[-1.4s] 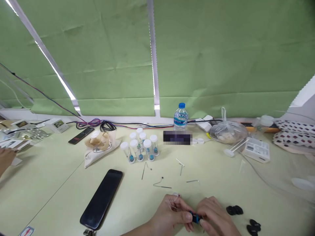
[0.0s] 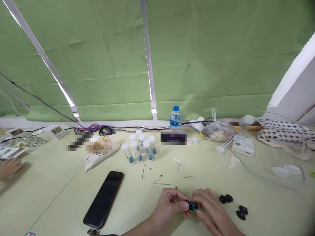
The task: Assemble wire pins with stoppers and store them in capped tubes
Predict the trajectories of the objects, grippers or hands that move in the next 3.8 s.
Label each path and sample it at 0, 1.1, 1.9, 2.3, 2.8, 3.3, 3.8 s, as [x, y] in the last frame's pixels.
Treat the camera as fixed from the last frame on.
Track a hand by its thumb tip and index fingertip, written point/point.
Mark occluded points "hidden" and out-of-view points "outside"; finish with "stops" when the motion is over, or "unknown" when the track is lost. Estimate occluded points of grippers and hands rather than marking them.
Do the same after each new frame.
right hand: [197, 211]/[194, 209] [197, 212]/[193, 210] [198, 210]/[195, 211] [197, 209]/[194, 208] [196, 211]/[193, 209] [197, 208]/[192, 209] [195, 207]/[190, 202]

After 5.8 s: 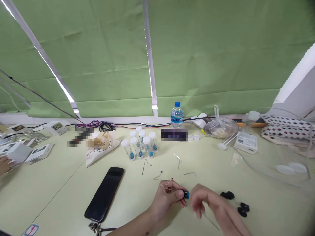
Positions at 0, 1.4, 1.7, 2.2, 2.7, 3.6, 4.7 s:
left hand: [185, 192]/[183, 194] [184, 190]/[182, 192] [186, 193]/[184, 194] [184, 190]/[183, 192] [184, 189]/[183, 191] [183, 189]/[183, 191] [181, 187]/[181, 189]

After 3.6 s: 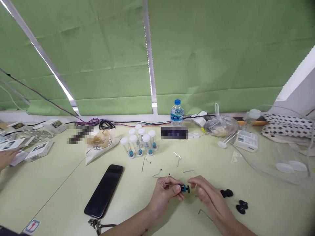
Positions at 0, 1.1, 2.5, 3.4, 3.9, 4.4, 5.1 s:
blue and black stopper with wire pin: [185, 189] [182, 187] [188, 197] [181, 191] [170, 181] [167, 174] [171, 175]
clear tube with white base: [228, 140] [228, 140] [228, 140] [228, 140] [230, 140] [217, 153] [191, 182]
left hand: [182, 186]/[182, 188] [180, 184]/[180, 186] [189, 201]/[182, 198] [181, 190]/[184, 195] [171, 180]/[173, 187] [169, 173]/[172, 177] [172, 172]/[177, 177]
right hand: [198, 189]/[189, 189] [203, 197]/[187, 191] [192, 201]/[190, 201] [194, 199]/[188, 185] [223, 136]/[220, 139] unknown

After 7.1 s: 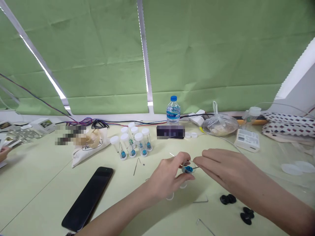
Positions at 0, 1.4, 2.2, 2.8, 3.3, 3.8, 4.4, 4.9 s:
blue and black stopper with wire pin: [188, 169] [175, 175] [176, 175] [176, 175] [175, 175] [177, 177] [182, 187] [183, 189]
clear tube with white base: [184, 177] [176, 169] [180, 170] [177, 169] [175, 169] [178, 170] [182, 180] [183, 182]
short metal hex key: [201, 201] [201, 201] [199, 169] hidden hidden hidden hidden hidden
clear tube with wide white lid: [291, 169] [291, 169] [291, 169] [291, 169] [291, 169] [280, 165] [258, 158] [258, 158]
left hand: [194, 177]/[191, 165] [182, 170]/[177, 155] [191, 177]/[182, 159] [185, 171]/[181, 159] [183, 170]/[177, 161] [184, 173]/[179, 164] [191, 184]/[187, 173] [192, 187]/[188, 174]
right hand: [204, 165]/[202, 172] [201, 179]/[207, 188] [200, 166]/[203, 173] [216, 146]/[212, 144] unknown

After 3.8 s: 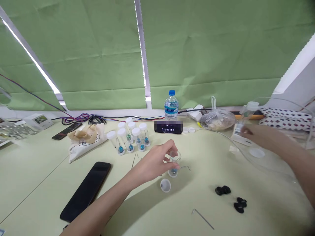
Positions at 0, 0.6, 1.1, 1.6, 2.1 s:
blue and black stopper with wire pin: [174, 170] [178, 180] [179, 182] stops
clear tube with white base: [174, 164] [180, 174] [181, 175] stops
small white cap: [192, 130] [192, 130] [193, 131] [198, 132] [183, 149]
clear tube with wide white lid: [269, 156] [255, 150] stops
left hand: [181, 166]/[176, 158] [187, 177]/[184, 166] [189, 180]/[184, 168] [195, 180]/[185, 168] [197, 180]/[184, 166]

